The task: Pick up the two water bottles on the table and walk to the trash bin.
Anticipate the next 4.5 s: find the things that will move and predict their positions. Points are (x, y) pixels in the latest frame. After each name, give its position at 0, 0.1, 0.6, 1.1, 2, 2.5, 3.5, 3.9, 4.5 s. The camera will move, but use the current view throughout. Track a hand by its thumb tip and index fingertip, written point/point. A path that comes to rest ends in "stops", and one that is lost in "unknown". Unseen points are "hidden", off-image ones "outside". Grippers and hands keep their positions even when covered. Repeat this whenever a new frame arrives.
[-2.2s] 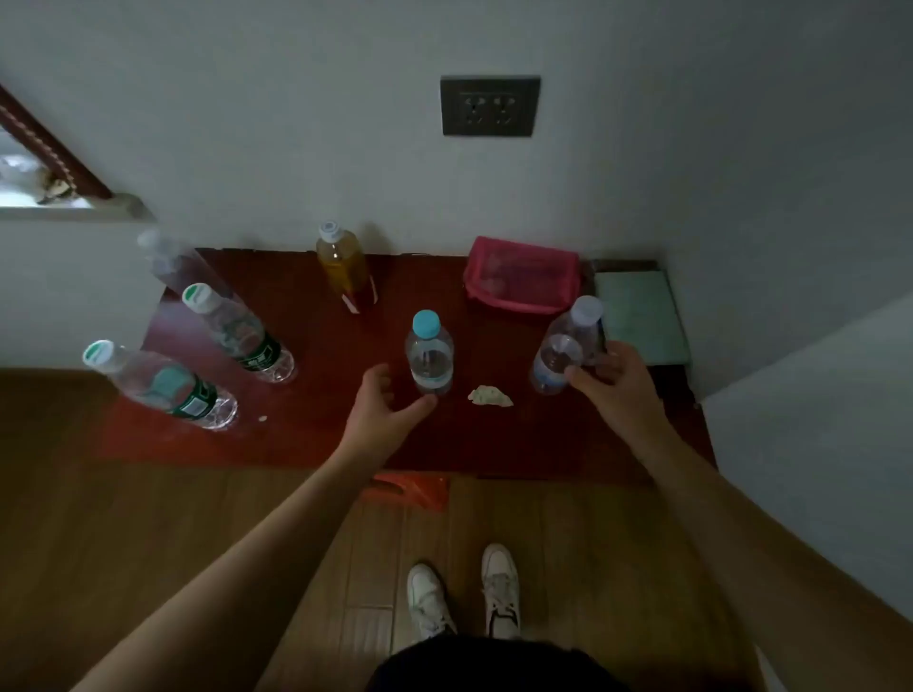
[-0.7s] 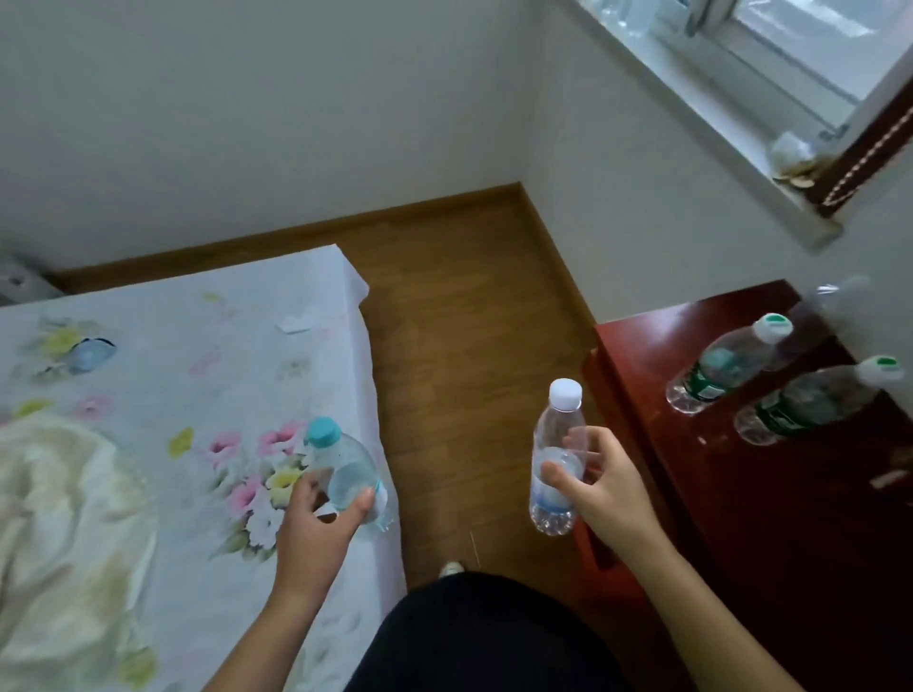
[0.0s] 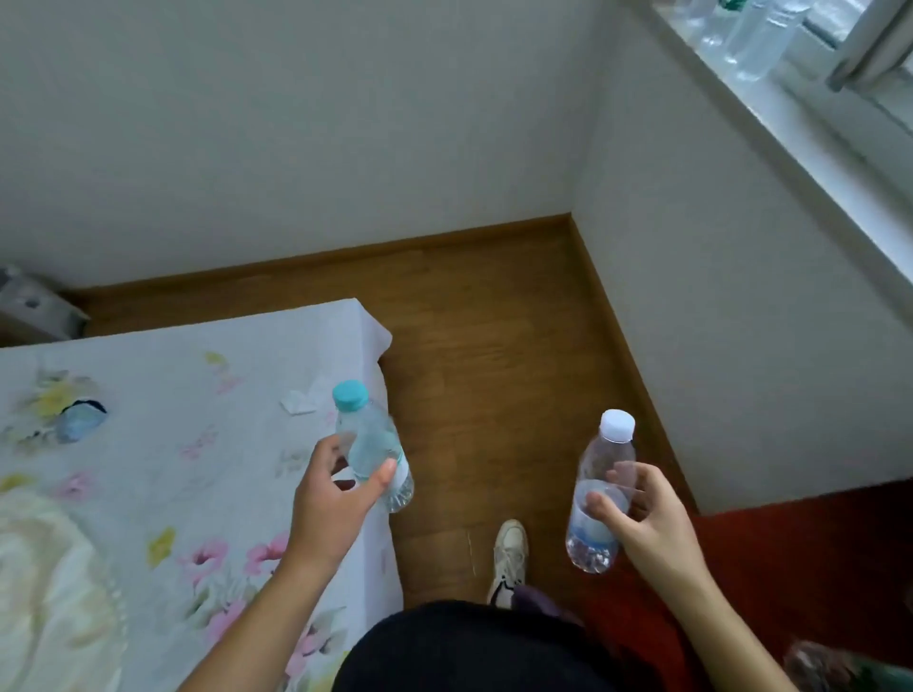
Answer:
clear water bottle with teal cap: (374, 447) (352, 427) (310, 299) (334, 149) (182, 163) (79, 119) outside outside outside
clear water bottle with white cap and blue label: (601, 494) (563, 420) (466, 224) (474, 126) (260, 84) (196, 80) outside outside outside
left hand: (392, 459)/(363, 436) (370, 437)/(342, 421) (327, 301)/(303, 296) (347, 150)/(330, 145) (194, 149)/(174, 169) (83, 93)/(74, 133) outside outside outside
right hand: (583, 503)/(603, 474) (546, 427)/(565, 403) (452, 225)/(469, 217) (461, 117)/(481, 133) (255, 86)/(255, 83) (184, 78)/(195, 85) outside outside outside

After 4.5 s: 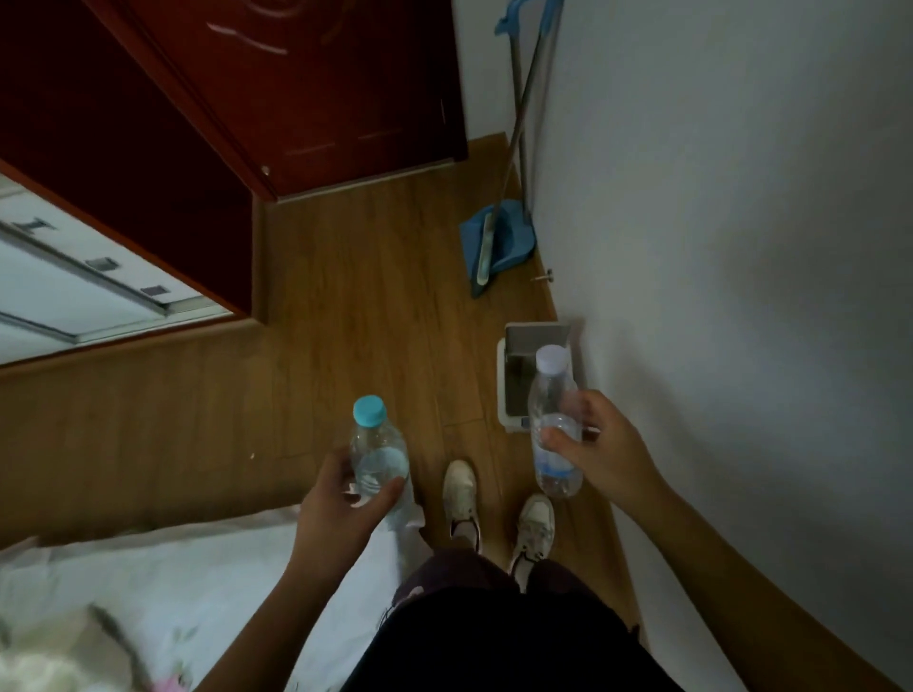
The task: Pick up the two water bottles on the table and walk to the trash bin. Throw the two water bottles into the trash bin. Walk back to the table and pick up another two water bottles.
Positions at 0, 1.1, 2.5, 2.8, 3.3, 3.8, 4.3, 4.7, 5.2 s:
clear water bottle with teal cap: (381, 462) (517, 374) hidden hidden hidden hidden hidden hidden hidden
clear water bottle with white cap and blue label: (555, 424) (555, 380) hidden hidden hidden hidden hidden hidden hidden
left hand: (401, 481)/(373, 455) (522, 391)/(514, 368) (460, 444)/(460, 455) (464, 449)/(462, 467) (544, 471)/(525, 482) outside outside outside outside
right hand: (541, 429)/(558, 401) (542, 386)/(564, 379) (609, 501)/(601, 505) (644, 579)/(632, 580) outside outside outside outside outside

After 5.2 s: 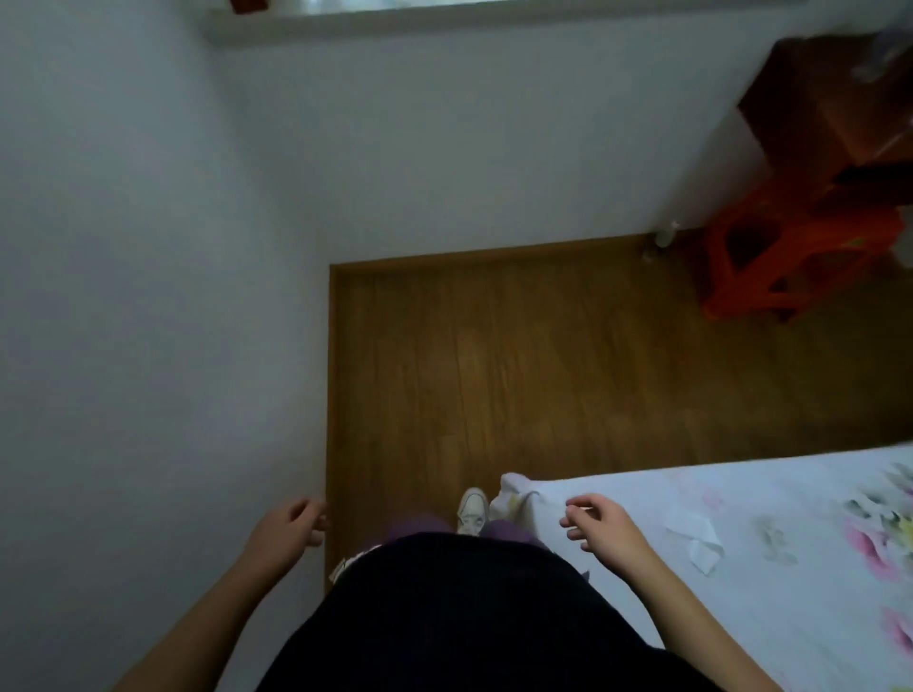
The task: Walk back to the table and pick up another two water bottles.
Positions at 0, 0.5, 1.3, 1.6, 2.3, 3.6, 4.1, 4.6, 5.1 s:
left hand: (321, 503)/(330, 520) (330, 362)/(336, 379) (599, 206)/(590, 216) (660, 184)/(646, 195) outside/(896, 210) outside outside outside outside
right hand: (572, 512)/(567, 511) (536, 308)/(532, 308) (710, 395)/(697, 397) (809, 299)/(803, 297) outside outside outside outside outside

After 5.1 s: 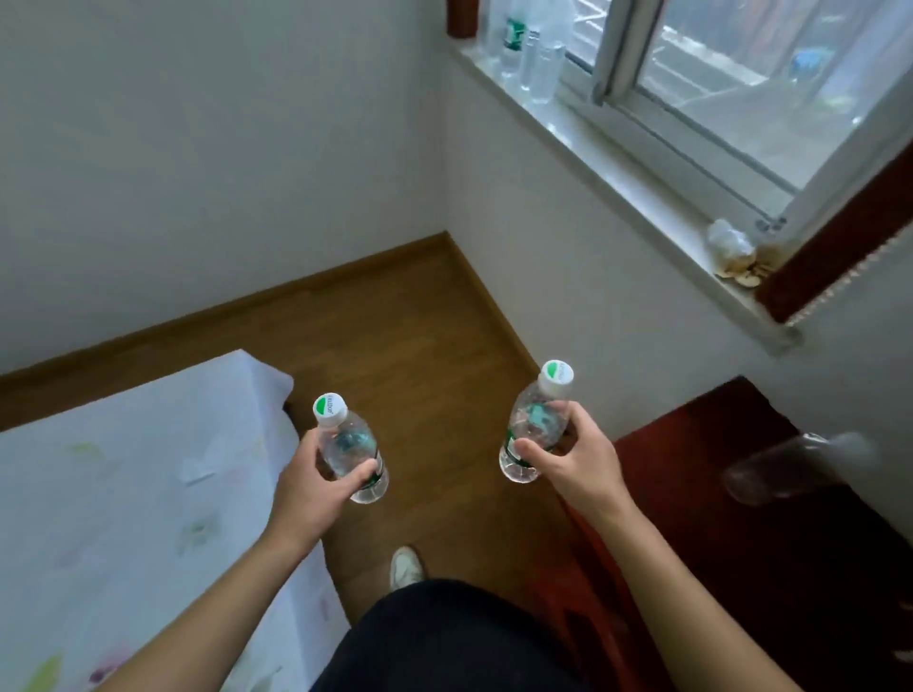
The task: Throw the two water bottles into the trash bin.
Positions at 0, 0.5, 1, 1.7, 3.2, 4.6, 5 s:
green-label water bottle with white-green cap: (351, 449) (243, 427) (214, 335) (135, 314) outside outside outside
green-label water bottle with white-green cap: (535, 422) (459, 408) (417, 313) (263, 200) outside outside outside
left hand: (378, 461)/(349, 426) (258, 425)/(228, 411) (229, 322)/(200, 319) (144, 288)/(119, 294) outside outside outside
right hand: (515, 445)/(538, 413) (428, 418)/(453, 396) (389, 308)/(410, 298) (232, 187)/(253, 187) outside outside outside

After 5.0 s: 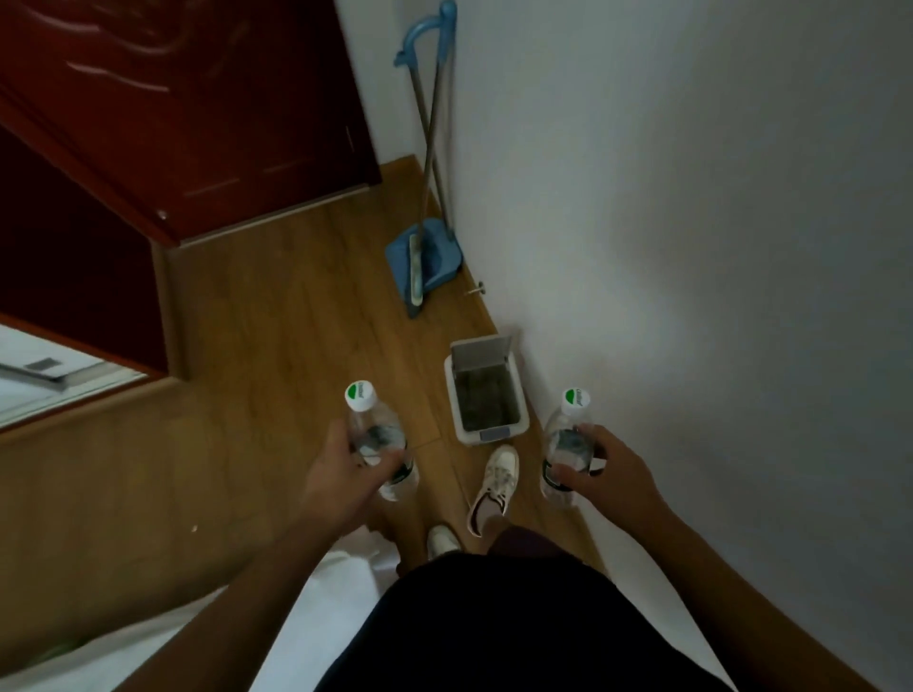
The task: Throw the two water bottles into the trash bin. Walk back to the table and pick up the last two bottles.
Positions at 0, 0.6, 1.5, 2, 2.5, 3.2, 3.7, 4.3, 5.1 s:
green-label water bottle with white-green cap: (381, 441) (433, 376) (469, 405) (474, 400) (482, 403) (482, 403) (482, 403) hidden hidden
green-label water bottle with white-green cap: (566, 448) (516, 375) (506, 405) (501, 404) (501, 404) (501, 404) (501, 404) hidden hidden
left hand: (403, 451)/(371, 424) (454, 359)/(431, 335) (474, 399)/(466, 371) (480, 395)/(471, 371) (438, 401)/(434, 398) (419, 365)/(420, 379) (507, 412)/(496, 424) (664, 605)/(643, 609) outside
right hand: (550, 470)/(570, 432) (499, 365)/(517, 345) (486, 400)/(502, 382) (485, 397)/(501, 379) (500, 420)/(499, 420) (570, 464)/(573, 469) outside/(562, 691) outside outside

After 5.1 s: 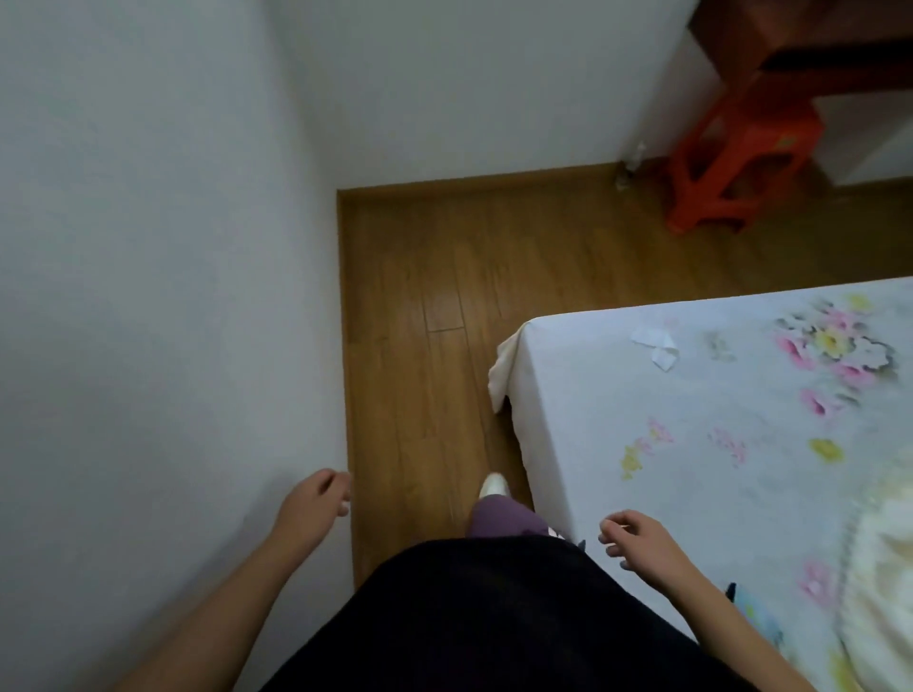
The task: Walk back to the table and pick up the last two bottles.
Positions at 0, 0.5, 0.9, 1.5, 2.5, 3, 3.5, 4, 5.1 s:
left hand: (346, 474)/(355, 490) (342, 346)/(347, 361) (324, 279)/(332, 290) (479, 112)/(476, 120) (664, 67)/(656, 74) (861, 70)/(845, 82) (855, 76)/(848, 81) outside outside
right hand: (605, 531)/(602, 536) (550, 330)/(551, 337) (504, 201)/(503, 208) (597, 217)/(590, 222) (786, 135)/(779, 141) (845, 196)/(835, 203) outside outside outside

